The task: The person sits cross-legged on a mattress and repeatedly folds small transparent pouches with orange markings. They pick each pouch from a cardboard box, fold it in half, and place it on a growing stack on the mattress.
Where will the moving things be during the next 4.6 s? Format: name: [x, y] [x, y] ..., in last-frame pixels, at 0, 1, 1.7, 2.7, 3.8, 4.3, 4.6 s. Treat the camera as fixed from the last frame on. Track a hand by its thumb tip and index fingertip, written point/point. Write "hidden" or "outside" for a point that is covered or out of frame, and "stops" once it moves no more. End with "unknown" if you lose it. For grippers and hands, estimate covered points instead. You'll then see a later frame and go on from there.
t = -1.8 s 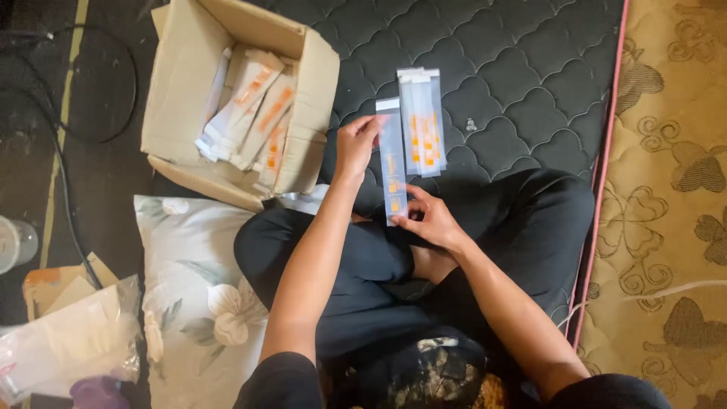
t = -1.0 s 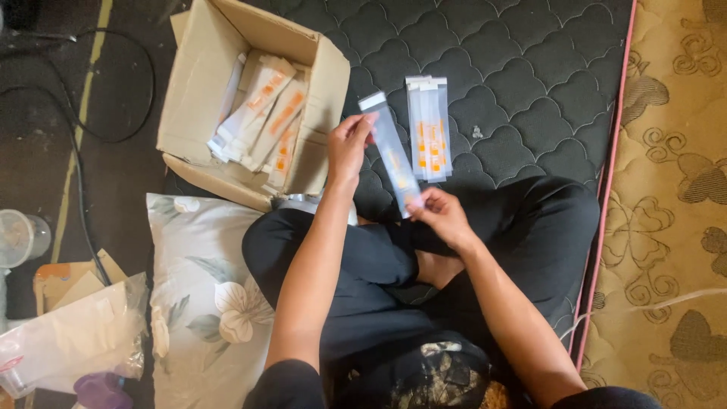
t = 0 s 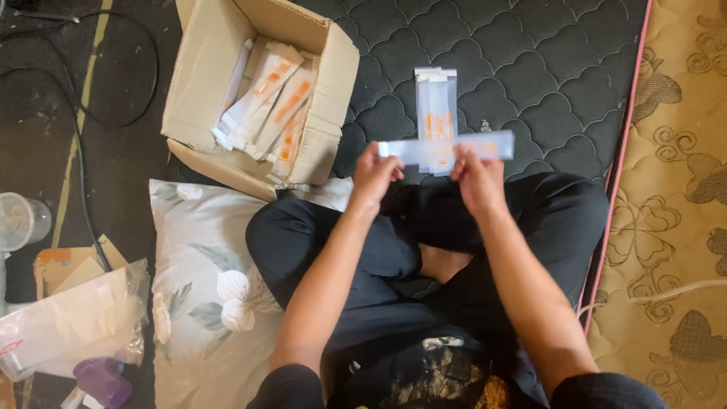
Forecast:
translucent pouch with orange markings: [446, 149] [422, 113] [416, 115] [437, 120] [402, 142] stops
left hand: [401, 163]/[396, 157] [368, 120]/[367, 124] [365, 119]/[366, 126] [387, 149]/[387, 147] [388, 94]/[388, 105] [383, 93]/[385, 99] [388, 98]/[387, 98]
right hand: [462, 145]/[463, 149] [471, 105]/[470, 106] [468, 109]/[464, 110] [473, 101]/[475, 99] [405, 184]/[411, 179] [407, 183]/[406, 178] [407, 190]/[407, 183]

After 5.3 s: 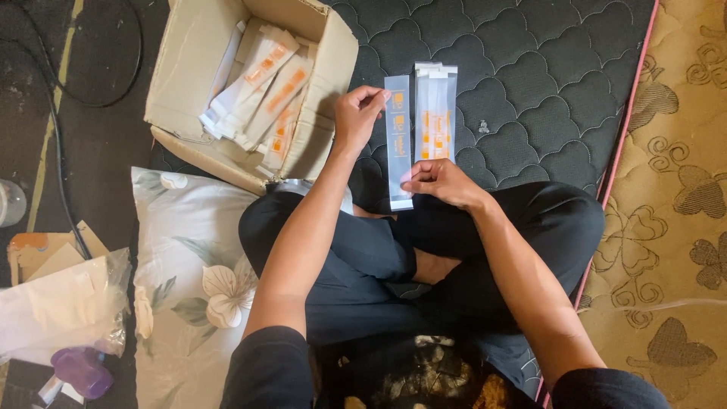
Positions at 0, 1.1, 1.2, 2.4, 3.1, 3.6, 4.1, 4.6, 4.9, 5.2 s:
translucent pouch with orange markings: [399, 142] [424, 149] [427, 150] [394, 114] [393, 119] [407, 133] [420, 123] stops
left hand: [387, 94]/[388, 93] [400, 155]/[398, 155] [397, 148]/[398, 149] [384, 99]/[383, 102] [384, 101]/[382, 103] [396, 121]/[398, 123] [409, 114]/[400, 103] [306, 50]/[310, 55] [244, 94]/[235, 84] [251, 100]/[230, 83]
right hand: [403, 188]/[404, 182] [431, 141]/[429, 139] [437, 135]/[432, 133] [404, 170]/[397, 177] [402, 176]/[394, 181] [407, 181]/[411, 185] [418, 175]/[429, 168] [362, 127]/[360, 120] [255, 108]/[256, 104] [282, 113]/[289, 104]

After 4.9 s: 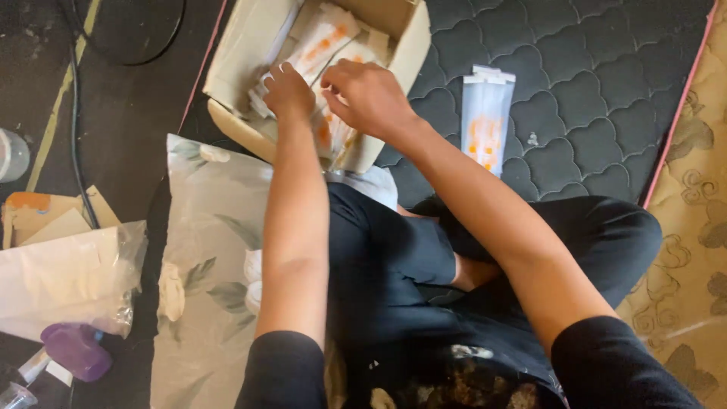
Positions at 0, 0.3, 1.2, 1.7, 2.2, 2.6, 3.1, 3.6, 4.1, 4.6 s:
translucent pouch with orange markings: [315, 51] [304, 50] [474, 99] [605, 159] [573, 133] [561, 130] [563, 132] [562, 145] [571, 160] [552, 171]
left hand: [296, 76]/[287, 65] [298, 85]/[281, 63] [406, 90]/[414, 86] [476, 156]/[470, 157] [446, 118]/[442, 116] [441, 113]/[439, 110] [443, 113]/[440, 110] [446, 147]/[443, 147] [484, 156]/[486, 150] [477, 122]/[472, 127]
right hand: [331, 94]/[332, 89] [339, 103]/[348, 94] [417, 90]/[399, 103] [530, 143]/[527, 145] [558, 133]/[556, 131] [550, 132]/[547, 129] [551, 132]/[548, 129] [557, 132]/[560, 130] [508, 152]/[514, 135] [476, 173]/[481, 148]

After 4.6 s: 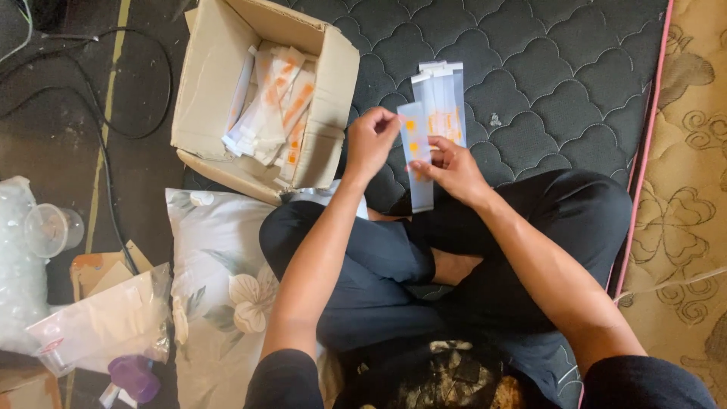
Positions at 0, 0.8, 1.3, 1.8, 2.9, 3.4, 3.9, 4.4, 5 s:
translucent pouch with orange markings: [417, 157] [397, 156] [397, 157] [398, 156] [456, 112] [463, 135] [437, 117] stops
left hand: [401, 120]/[399, 125] [379, 106]/[382, 107] [378, 106]/[380, 106] [378, 107]/[380, 106] [399, 132]/[396, 126] [421, 143]/[416, 145] [375, 127]/[373, 130] [374, 127]/[371, 124] [374, 126]/[370, 122]
right hand: [414, 166]/[415, 142] [402, 208]/[396, 199] [403, 210]/[397, 200] [404, 209]/[397, 200] [491, 111]/[473, 121] [441, 134]/[441, 139] [479, 113]/[476, 113] stops

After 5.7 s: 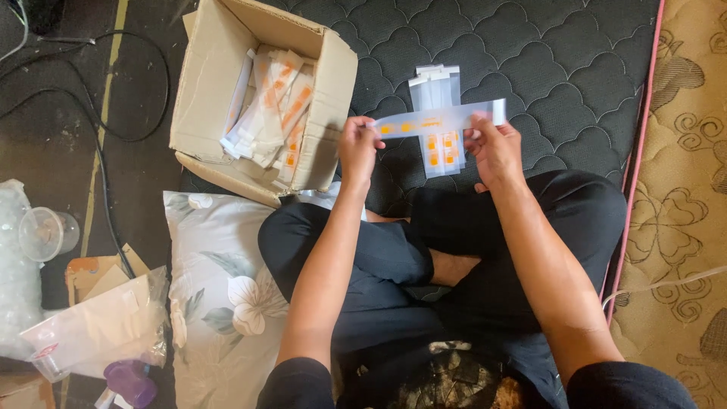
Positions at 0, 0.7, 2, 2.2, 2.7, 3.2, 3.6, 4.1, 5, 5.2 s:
translucent pouch with orange markings: [437, 120] [429, 153] [401, 154] [400, 154] [400, 154] [410, 151] [437, 152] [422, 153] [393, 159] [394, 160]
left hand: [373, 129]/[374, 122] [418, 147]/[417, 145] [384, 120]/[386, 115] [384, 121]/[385, 116] [384, 121]/[384, 116] [391, 133]/[389, 133] [425, 176]/[421, 179] [413, 133]/[412, 134] [381, 116]/[382, 116] [382, 117]/[383, 117]
right hand: [474, 116]/[474, 117] [426, 149]/[430, 143] [407, 217]/[401, 199] [409, 216]/[402, 199] [407, 217]/[397, 200] [413, 189]/[412, 170] [433, 145]/[439, 137] [432, 143]/[423, 139] [407, 201]/[399, 204] [406, 202]/[399, 204]

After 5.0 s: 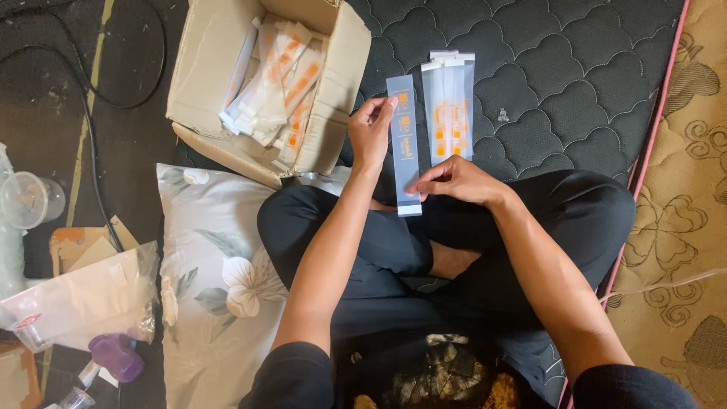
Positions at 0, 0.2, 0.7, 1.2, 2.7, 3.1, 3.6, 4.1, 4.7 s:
translucent pouch with orange markings: [404, 145] [405, 146] [404, 147] [421, 115] [458, 105] [458, 105] [457, 105] [458, 104] [447, 132]
left hand: [394, 99]/[395, 99] [395, 100]/[396, 100] [394, 99]/[396, 99] [373, 102]/[374, 100] [389, 107]/[399, 95] [390, 108]/[401, 97] [388, 108]/[398, 99] [388, 106]/[398, 99] [434, 128]/[436, 121]
right hand: [416, 189]/[408, 193] [416, 191]/[408, 192] [416, 190]/[409, 193] [454, 139]/[469, 123] [503, 100]/[502, 104] [505, 100]/[503, 100] [493, 104]/[496, 106] [494, 104]/[497, 107] [446, 129]/[451, 125]

